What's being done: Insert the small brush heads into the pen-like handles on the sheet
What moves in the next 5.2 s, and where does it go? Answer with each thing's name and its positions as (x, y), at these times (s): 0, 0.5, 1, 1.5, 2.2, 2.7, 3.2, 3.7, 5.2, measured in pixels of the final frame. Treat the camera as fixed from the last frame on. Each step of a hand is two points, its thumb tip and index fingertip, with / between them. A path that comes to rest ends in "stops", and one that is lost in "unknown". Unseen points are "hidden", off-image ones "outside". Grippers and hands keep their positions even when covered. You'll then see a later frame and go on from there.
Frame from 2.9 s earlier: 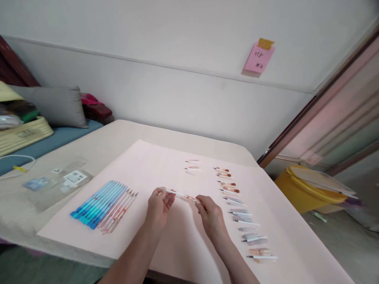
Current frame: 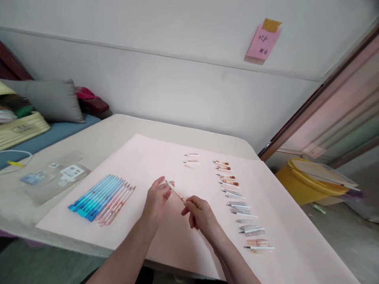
white pen with orange pattern: (177, 193) (178, 195) (177, 195) (178, 196) (128, 203) (128, 215) (119, 211) (124, 208) (124, 208)
white pen tip section: hidden hidden hidden hidden hidden hidden hidden (188, 200) (173, 195)
left hand: (170, 184)/(165, 178) (172, 185)/(169, 180) (171, 185)/(167, 181) (172, 184)/(166, 177) (146, 191)/(149, 189) (149, 192)/(154, 190) (140, 189)/(143, 189) (195, 210)/(194, 206) (171, 186)/(170, 188)
right hand: (187, 201)/(185, 208) (187, 202)/(185, 209) (184, 204)/(184, 206) (188, 201)/(188, 203) (186, 203)/(184, 201) (184, 204)/(183, 204) (189, 203)/(187, 203) (192, 198)/(190, 201) (197, 166)/(196, 164)

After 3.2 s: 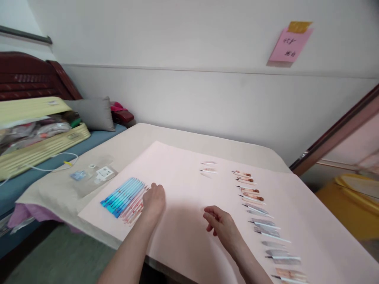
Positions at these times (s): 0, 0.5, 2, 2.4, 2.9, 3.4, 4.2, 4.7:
thin white refill with dark tip: (208, 170) (208, 170) (207, 171) (200, 176) (191, 198) (195, 201) (192, 202) (189, 197)
white pen tip section: hidden (204, 210) (189, 202) (180, 195) (178, 190) (184, 194) (185, 198) (178, 191)
left hand: (158, 193)/(161, 194) (211, 221)/(210, 217) (187, 193)/(186, 195) (180, 189)/(179, 190) (175, 186)/(174, 187) (183, 188)/(183, 191) (192, 197)/(190, 198) (185, 189)/(182, 191)
right hand: (205, 213)/(203, 213) (208, 208)/(207, 211) (215, 175)/(213, 173) (208, 180)/(207, 183) (204, 204)/(202, 207) (210, 208)/(207, 213) (202, 205)/(204, 212) (213, 171)/(212, 167)

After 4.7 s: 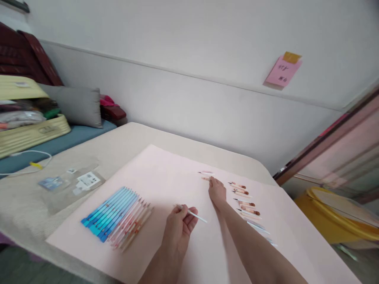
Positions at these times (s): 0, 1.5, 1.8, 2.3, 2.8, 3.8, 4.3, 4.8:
orange patterned pen barrel: (207, 179) (204, 221) (205, 221) (207, 223) (203, 222) (205, 225) stops
right hand: (212, 182)/(210, 178) (218, 231)/(210, 232) (220, 231)/(212, 233) (217, 227)/(210, 232) (213, 231)/(208, 230) (210, 233)/(208, 228) (209, 232)/(207, 223) (210, 233)/(205, 225)

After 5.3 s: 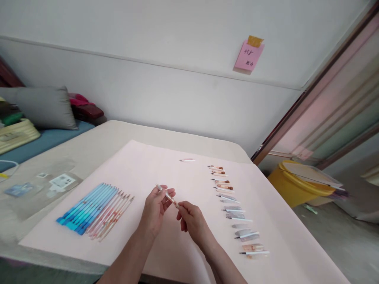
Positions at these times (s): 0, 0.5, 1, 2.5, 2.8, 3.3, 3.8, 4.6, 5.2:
orange patterned pen barrel: (174, 202) (174, 201) (174, 201) (173, 206) (169, 209) (164, 209) (127, 217) (114, 228) (121, 222)
left hand: (166, 188)/(166, 188) (165, 189)/(163, 186) (162, 187)/(162, 185) (162, 188)/(158, 185) (163, 188)/(160, 187) (166, 189)/(162, 185) (151, 202)/(155, 201) (141, 200)/(144, 198) (171, 218)/(177, 215)
right hand: (180, 206)/(177, 214) (180, 205)/(179, 215) (180, 206)/(178, 215) (181, 201)/(173, 204) (173, 222)/(169, 209) (176, 214)/(172, 206) (180, 216)/(177, 211) (183, 220)/(181, 220) (187, 189)/(187, 191)

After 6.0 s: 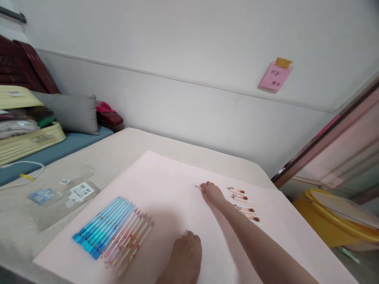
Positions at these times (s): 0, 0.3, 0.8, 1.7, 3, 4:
thin white refill with dark tip: (200, 188) (199, 223) (203, 243) (209, 241) (200, 245) (207, 253)
pink patterned pen barrel: (204, 188) (205, 225) (209, 243) (213, 242) stops
pale pink pen tip section: hidden hidden hidden (197, 252) (185, 226) (198, 239)
left hand: (194, 255)/(199, 243) (190, 243)/(193, 243) (191, 230)/(187, 226) (204, 250)/(202, 248) (189, 223)/(188, 225) (208, 240)/(205, 243)
right hand: (205, 188)/(202, 188) (208, 226)/(204, 225) (215, 252)/(209, 246) (212, 258)/(209, 262) (214, 261)/(211, 265) (216, 262)/(210, 262)

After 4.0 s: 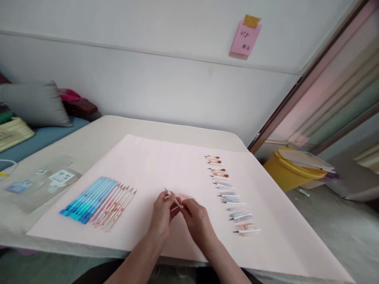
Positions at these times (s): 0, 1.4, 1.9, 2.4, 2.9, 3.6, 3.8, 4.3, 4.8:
thin white refill with dark tip: (175, 201) (164, 193) hidden hidden hidden hidden hidden hidden hidden
pink patterned pen barrel: (184, 196) (180, 200) (179, 201) (176, 200) (176, 200) (176, 201) (177, 203) (175, 200) (174, 201)
pale pink pen tip section: (168, 193) (154, 187) (157, 188) (156, 187) (158, 188) stops
left hand: (176, 192)/(175, 195) (159, 185)/(158, 186) (163, 186)/(162, 188) (162, 186)/(161, 188) (164, 186)/(163, 188) stops
right hand: (182, 205)/(178, 207) (187, 203)/(184, 203) (185, 205)/(182, 207) (182, 207)/(179, 201) (182, 205)/(181, 205) (182, 204)/(178, 201) (179, 206)/(179, 198) (180, 207)/(177, 203) (179, 205)/(178, 202)

